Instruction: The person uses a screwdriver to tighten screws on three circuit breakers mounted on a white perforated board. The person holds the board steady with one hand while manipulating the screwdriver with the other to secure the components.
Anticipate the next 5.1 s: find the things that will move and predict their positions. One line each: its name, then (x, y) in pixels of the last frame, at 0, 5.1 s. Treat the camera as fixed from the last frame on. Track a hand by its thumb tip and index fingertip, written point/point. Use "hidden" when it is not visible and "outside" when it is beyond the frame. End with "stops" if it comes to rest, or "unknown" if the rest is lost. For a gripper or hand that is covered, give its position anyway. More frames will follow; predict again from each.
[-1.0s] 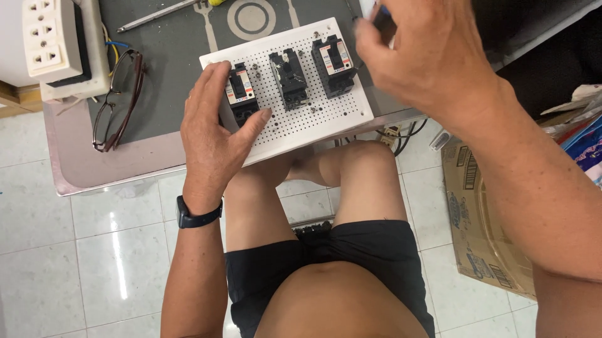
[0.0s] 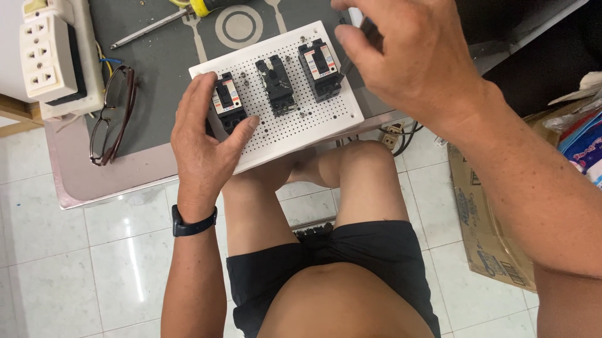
right hand: (340, 26)/(340, 5) (346, 27)/(316, 13)

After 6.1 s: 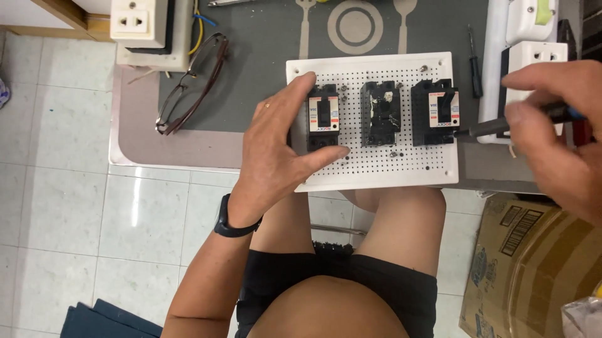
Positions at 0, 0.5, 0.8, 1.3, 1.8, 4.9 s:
black and blue screwdriver: (517, 121) (523, 112) (525, 109) (526, 95) (528, 99) (537, 111)
white perforated board with three circuit breakers: (374, 122) (375, 129) (378, 130) (385, 137) (391, 139) (386, 142)
left hand: (348, 153)/(310, 78) (345, 150)/(309, 78) (343, 148)/(311, 77) (341, 141)/(311, 87) outside (348, 139)/(330, 83)
right hand: (518, 113)/(502, 78) (502, 102)/(498, 59) (508, 107)/(488, 58) (504, 91)/(505, 57) (534, 87)/(501, 61) (540, 115)/(530, 65)

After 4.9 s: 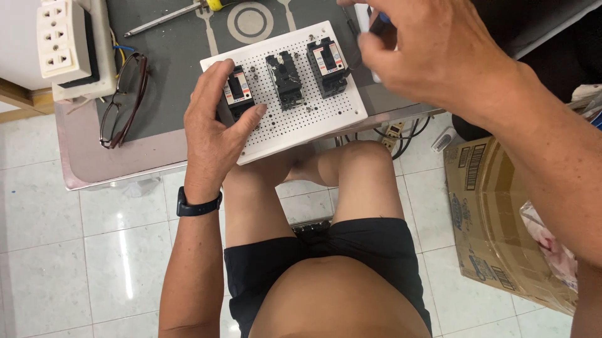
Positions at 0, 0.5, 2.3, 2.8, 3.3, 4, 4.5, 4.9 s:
right hand: (377, 35)/(353, 2) (362, 41)/(375, 35) (375, 32)/(388, 22) (379, 43)/(382, 37) (387, 45)/(378, 35) unknown

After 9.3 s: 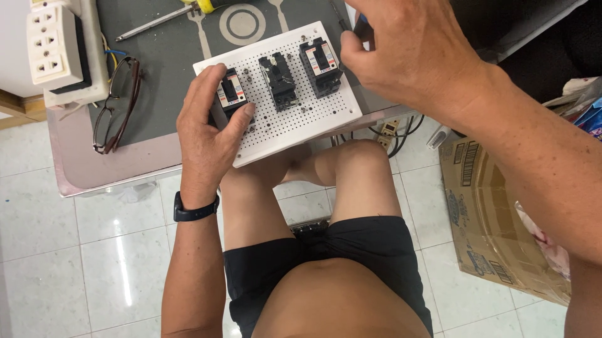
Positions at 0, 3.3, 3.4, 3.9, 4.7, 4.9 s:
black and blue screwdriver: (362, 34) (338, 52) (336, 54) (335, 60) (333, 66) (333, 66)
right hand: (363, 28)/(367, 28) (333, 42)/(360, 46) (333, 46)/(336, 30) (330, 54)/(312, 20) (331, 58)/(314, 23) (334, 58)/(315, 23)

